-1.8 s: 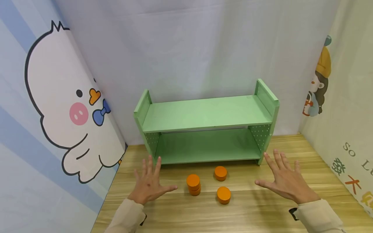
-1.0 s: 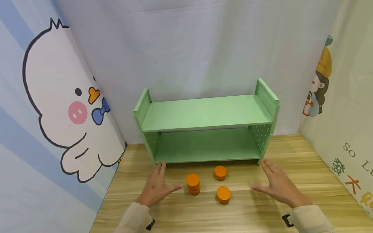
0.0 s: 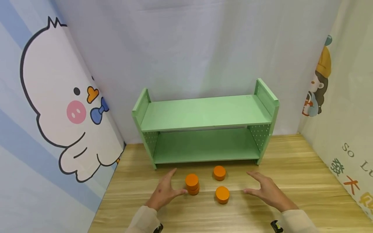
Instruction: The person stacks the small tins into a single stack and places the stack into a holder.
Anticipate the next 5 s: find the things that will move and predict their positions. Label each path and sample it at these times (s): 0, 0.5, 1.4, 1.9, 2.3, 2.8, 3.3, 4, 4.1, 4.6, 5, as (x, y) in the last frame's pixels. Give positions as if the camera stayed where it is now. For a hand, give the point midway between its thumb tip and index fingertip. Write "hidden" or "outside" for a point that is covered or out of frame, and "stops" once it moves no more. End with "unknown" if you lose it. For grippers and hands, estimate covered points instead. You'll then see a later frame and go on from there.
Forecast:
small round orange tin: (223, 194) (223, 194) (223, 194) (223, 194) (223, 194) (223, 194) (222, 194) (221, 191) (220, 190) (218, 186) (217, 182)
left hand: (180, 176) (184, 177) (189, 178) stops
right hand: (240, 177) (233, 179) (227, 184) (222, 187) (221, 187) (219, 188) (218, 188) (217, 184) (217, 183) (215, 179) (214, 176)

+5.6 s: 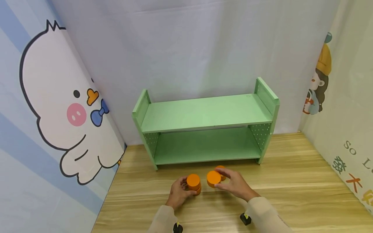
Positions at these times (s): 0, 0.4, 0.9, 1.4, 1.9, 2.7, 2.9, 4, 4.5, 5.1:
small round orange tin: (214, 179) (211, 178) (207, 177) (203, 176) (199, 176) (194, 176) stops
right hand: (210, 173) (208, 173) (204, 172) (201, 172) (197, 171) (192, 171) (192, 171) (194, 171) (201, 170) (209, 169)

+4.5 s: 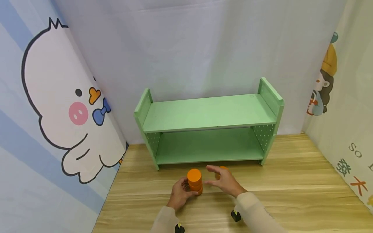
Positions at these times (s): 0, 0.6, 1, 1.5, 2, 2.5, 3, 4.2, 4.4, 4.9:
right hand: (202, 171) (211, 170) (215, 169) (217, 168) (220, 168) (220, 168) (219, 169) (219, 166) (218, 166) (217, 164)

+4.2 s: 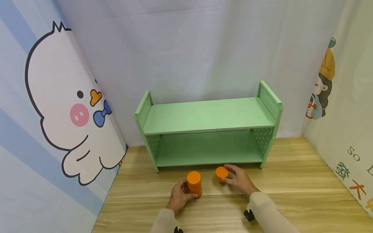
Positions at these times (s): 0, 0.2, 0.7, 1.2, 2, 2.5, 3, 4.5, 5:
small round orange tin: (222, 173) (221, 172) (219, 171) (216, 170) (211, 167) (206, 167) (203, 169) (195, 173) (194, 174)
right hand: (219, 169) (218, 168) (216, 166) (214, 165) (208, 163) (205, 163) (202, 164) (194, 168) (192, 169)

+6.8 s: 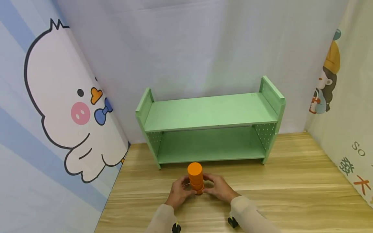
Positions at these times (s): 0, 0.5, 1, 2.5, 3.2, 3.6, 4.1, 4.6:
stack of two orange tins: (197, 186) (197, 186) (197, 186) (201, 184) (205, 181) (205, 179) (205, 177) (206, 175)
small round orange tin: (196, 179) (196, 180) (196, 180) (200, 177) (204, 172) (204, 170) (205, 168) (205, 165)
small round orange tin: (195, 170) (195, 171) (195, 171) (199, 168) (203, 163) (204, 161) (204, 157) (204, 154)
left hand: (192, 180) (192, 180) (193, 180) (196, 177) (200, 174) (200, 172) (201, 170) (201, 167)
right hand: (198, 178) (196, 179) (195, 179) (199, 177) (203, 173) (204, 172) (204, 170) (204, 168)

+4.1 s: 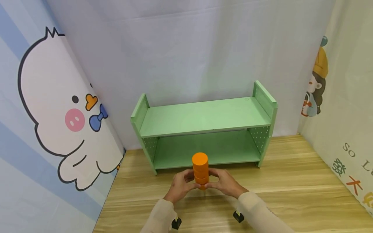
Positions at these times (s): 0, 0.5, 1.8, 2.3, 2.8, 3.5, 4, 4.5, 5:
stack of two orange tins: (202, 181) (202, 179) (205, 169) (205, 165) (205, 160) (206, 152) (206, 147) (205, 140) (205, 135)
small round orange tin: (201, 172) (201, 169) (204, 158) (204, 154) (205, 147) (205, 139) (205, 133) (205, 126) (205, 120)
small round orange tin: (200, 161) (200, 158) (203, 147) (204, 142) (204, 134) (205, 125) (204, 120) (204, 112) (203, 106)
left hand: (197, 174) (197, 172) (200, 164) (199, 159) (200, 154) (201, 147) (200, 142) (200, 135) (199, 129)
right hand: (200, 174) (200, 172) (203, 163) (204, 159) (204, 153) (205, 146) (205, 142) (205, 135) (204, 130)

